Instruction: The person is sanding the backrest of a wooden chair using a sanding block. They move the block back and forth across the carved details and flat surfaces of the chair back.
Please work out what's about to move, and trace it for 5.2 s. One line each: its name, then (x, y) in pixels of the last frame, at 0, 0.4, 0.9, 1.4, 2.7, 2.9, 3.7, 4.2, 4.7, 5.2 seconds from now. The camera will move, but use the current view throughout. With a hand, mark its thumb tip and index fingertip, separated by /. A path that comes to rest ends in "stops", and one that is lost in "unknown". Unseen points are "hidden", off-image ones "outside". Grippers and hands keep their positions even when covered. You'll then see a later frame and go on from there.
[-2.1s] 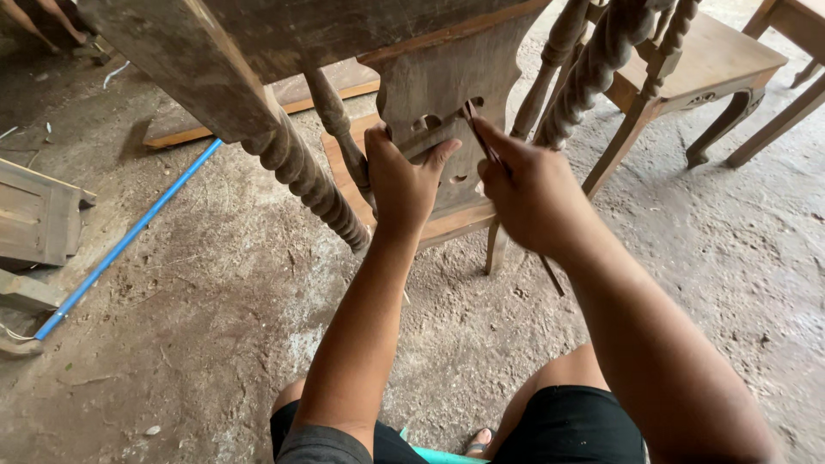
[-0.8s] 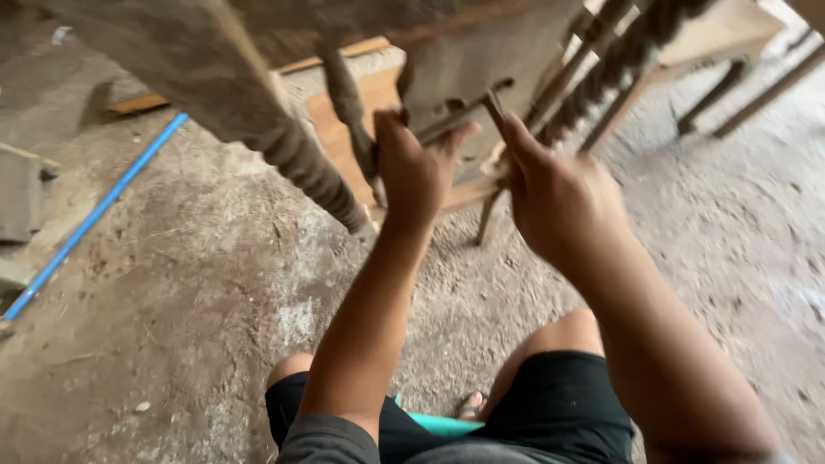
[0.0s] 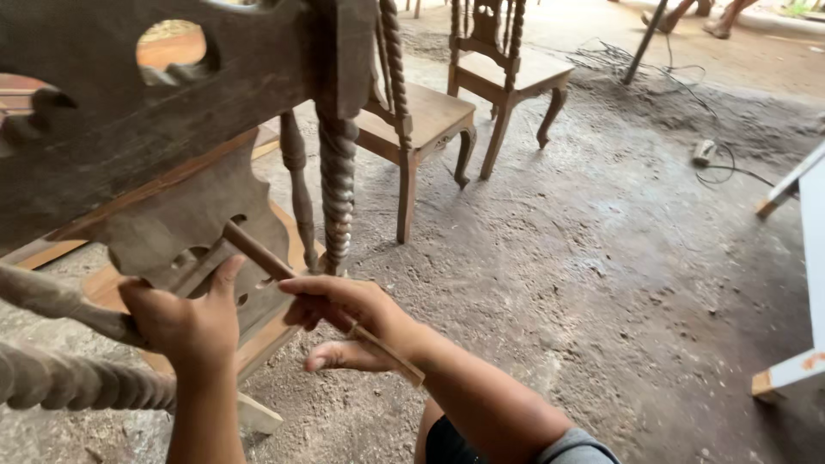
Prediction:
long thin wooden sanding stick: (322, 304) (330, 333) (311, 289) (308, 316) (325, 321) (308, 286) (309, 321) (282, 274) (340, 284) (303, 264)
left hand: (238, 265)/(149, 266) (257, 261)/(190, 269) (261, 251)/(200, 263) (249, 246)/(185, 256) (262, 253)/(188, 266) (256, 259)/(192, 264) (238, 245)/(178, 257) (239, 236)/(185, 251) (247, 241)/(187, 252) (253, 249)/(189, 261)
right hand: (303, 362)/(281, 285) (316, 314)/(297, 291) (285, 282)/(269, 263) (295, 304)/(276, 286) (317, 309)/(300, 290) (281, 268)/(261, 249) (287, 287)/(261, 265) (272, 258)/(250, 228) (313, 273)/(290, 256) (260, 242)/(240, 228)

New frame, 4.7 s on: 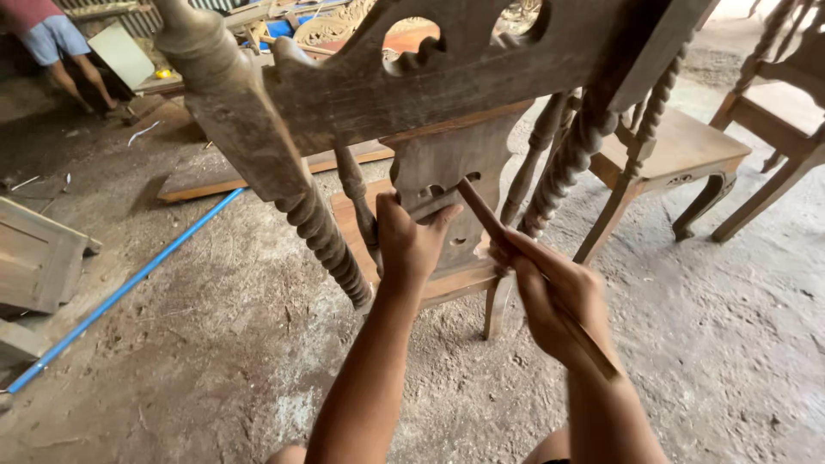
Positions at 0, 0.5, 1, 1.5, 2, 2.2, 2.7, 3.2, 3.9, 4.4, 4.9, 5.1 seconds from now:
long thin wooden sanding stick: (536, 276) (503, 243) (516, 287) (503, 257) (521, 273) (502, 251) (524, 281) (516, 279) (498, 243) (515, 270) (489, 237) (501, 277)
right hand: (517, 255)/(504, 231) (479, 209)/(468, 190) (490, 263)/(481, 231) (483, 228)/(475, 202) (503, 259)/(494, 229) (482, 235)/(474, 205) (497, 278)/(496, 243) (526, 284)/(494, 262) (480, 232)/(475, 209) (514, 278)/(501, 257) (478, 236)/(473, 209) (492, 267)/(478, 242)

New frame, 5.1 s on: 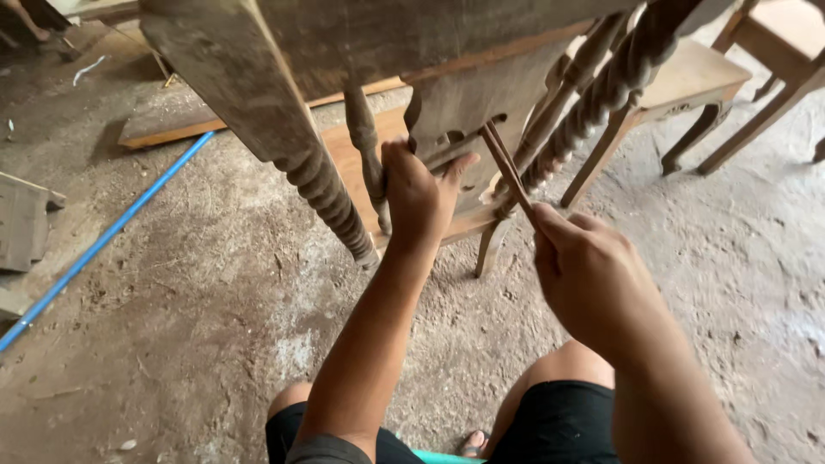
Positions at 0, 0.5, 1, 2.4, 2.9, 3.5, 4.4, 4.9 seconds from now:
long thin wooden sanding stick: (541, 229) (555, 228) (547, 231) (557, 212) (562, 240) (575, 221) (550, 201) (569, 193)
left hand: (479, 158)/(422, 144) (466, 177)/(408, 143) (466, 179)/(403, 143) (489, 162)/(436, 150) (490, 170)/(437, 154) (499, 165)/(445, 143) (484, 164)/(428, 143) (491, 157)/(434, 134)
right hand: (532, 218)/(516, 190) (547, 237)/(541, 202) (536, 238)/(533, 194) (530, 204)/(518, 173) (545, 256)/(534, 216) (553, 221)/(540, 185) (544, 216)/(524, 158) (550, 215)/(544, 165)

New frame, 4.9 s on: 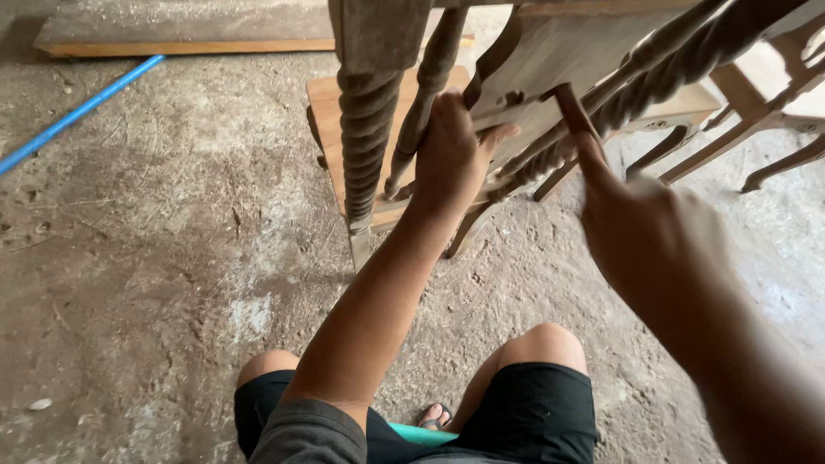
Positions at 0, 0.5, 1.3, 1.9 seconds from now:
long thin wooden sanding stick: (606, 174) (600, 194) (612, 207) (617, 215)
left hand: (521, 131)/(466, 98) (517, 128)/(467, 102) (514, 110)/(453, 72) (517, 126)/(458, 91)
right hand: (586, 194)/(582, 143) (593, 226)/(586, 174) (596, 233)/(594, 194) (604, 245)/(595, 203)

